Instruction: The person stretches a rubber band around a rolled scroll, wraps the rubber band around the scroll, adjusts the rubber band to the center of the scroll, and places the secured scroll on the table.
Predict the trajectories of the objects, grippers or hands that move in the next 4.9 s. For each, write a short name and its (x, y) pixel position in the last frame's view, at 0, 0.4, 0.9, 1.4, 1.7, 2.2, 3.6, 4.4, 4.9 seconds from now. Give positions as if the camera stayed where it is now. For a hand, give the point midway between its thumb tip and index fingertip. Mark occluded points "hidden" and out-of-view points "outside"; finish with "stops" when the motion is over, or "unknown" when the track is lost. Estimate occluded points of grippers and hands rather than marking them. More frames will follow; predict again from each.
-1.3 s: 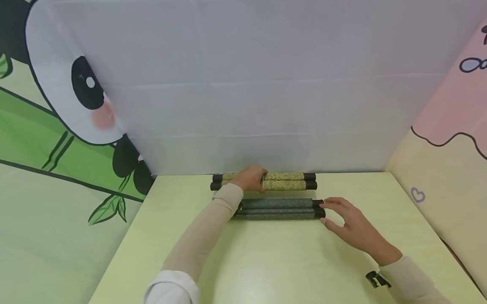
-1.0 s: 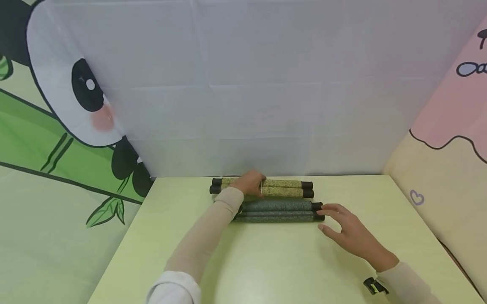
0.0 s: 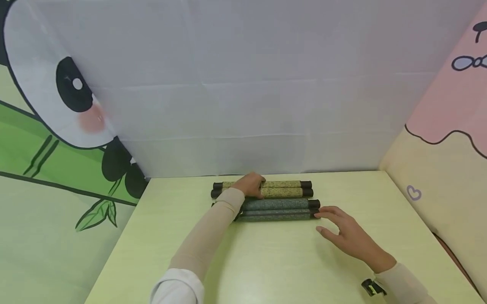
green patterned scroll: (266, 210) (266, 210) (266, 210) (266, 210) (266, 210) (266, 210) (266, 210) (265, 206) (263, 200)
left hand: (258, 191) (258, 193) (260, 191) (259, 193) (258, 190) (261, 187) (266, 209) (265, 207) (260, 203)
right hand: (307, 221) (306, 221) (304, 223) (302, 225) (302, 225) (303, 227) (299, 230) (297, 233) (293, 237)

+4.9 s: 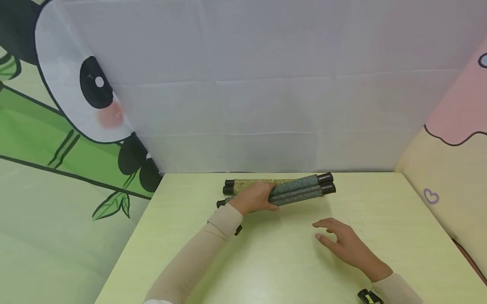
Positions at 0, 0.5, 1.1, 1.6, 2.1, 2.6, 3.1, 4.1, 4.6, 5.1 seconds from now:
green patterned scroll: (274, 195) (265, 197) (262, 196) (266, 203) (269, 186) (273, 184) (275, 194) (275, 204) (278, 201) (282, 192)
left hand: (272, 197) (261, 198) (253, 201) (259, 208) (264, 186) (270, 185) (273, 199) (267, 208) (271, 204) (261, 164)
right hand: (305, 229) (291, 252) (284, 258) (284, 252) (290, 214) (286, 189) (269, 168) (262, 180) (262, 176) (268, 168)

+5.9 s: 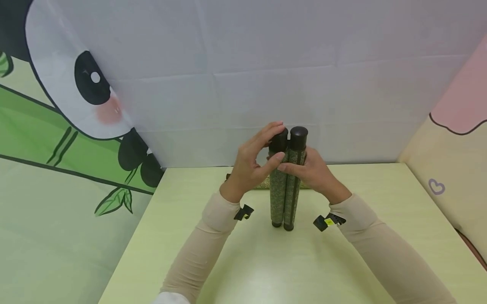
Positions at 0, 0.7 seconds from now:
left hand: (274, 140) (288, 187)

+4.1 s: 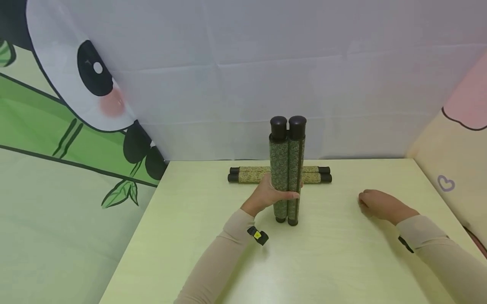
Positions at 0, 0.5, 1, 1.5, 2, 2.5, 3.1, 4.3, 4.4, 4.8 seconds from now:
green patterned scroll: (287, 173) (287, 173) (287, 174) (287, 174) (287, 174) (286, 173) hidden (283, 182) stops
white rubber band: (360, 201) (356, 197) (352, 196) (351, 193) (345, 179) (350, 185) (347, 192) (344, 189) (343, 189) (336, 185)
right hand: (355, 206) (348, 195) (343, 193) (340, 190) (337, 176) (335, 175) (338, 187) (334, 184) (334, 182) (325, 172)

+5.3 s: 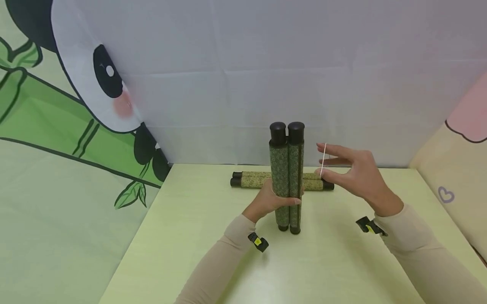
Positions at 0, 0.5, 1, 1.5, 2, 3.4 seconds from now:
green patterned scroll: (288, 180) (288, 177) (290, 176) stops
white rubber band: (323, 160) (309, 136) (288, 133) (276, 133) (283, 145) (287, 148)
right hand: (309, 159) (296, 137) (276, 134) (269, 137) (279, 144) (291, 148)

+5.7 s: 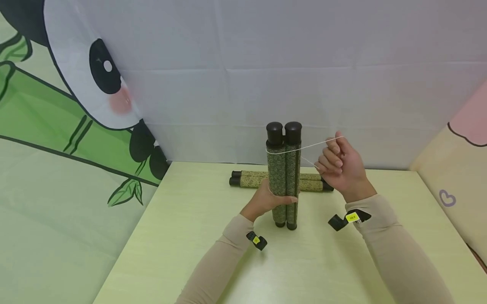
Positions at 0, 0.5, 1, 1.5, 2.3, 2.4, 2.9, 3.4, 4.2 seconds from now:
white rubber band: (305, 149) (307, 148) (314, 150) (310, 141) (297, 138) (294, 139) (288, 138) (285, 137) (276, 143)
left hand: (288, 189) (273, 185) (283, 186) (272, 184) (287, 184) (285, 182) (290, 184) stops
right hand: (332, 142) (330, 134) (340, 126) (327, 123) (284, 129) (281, 130) (276, 130) (273, 129) (264, 136)

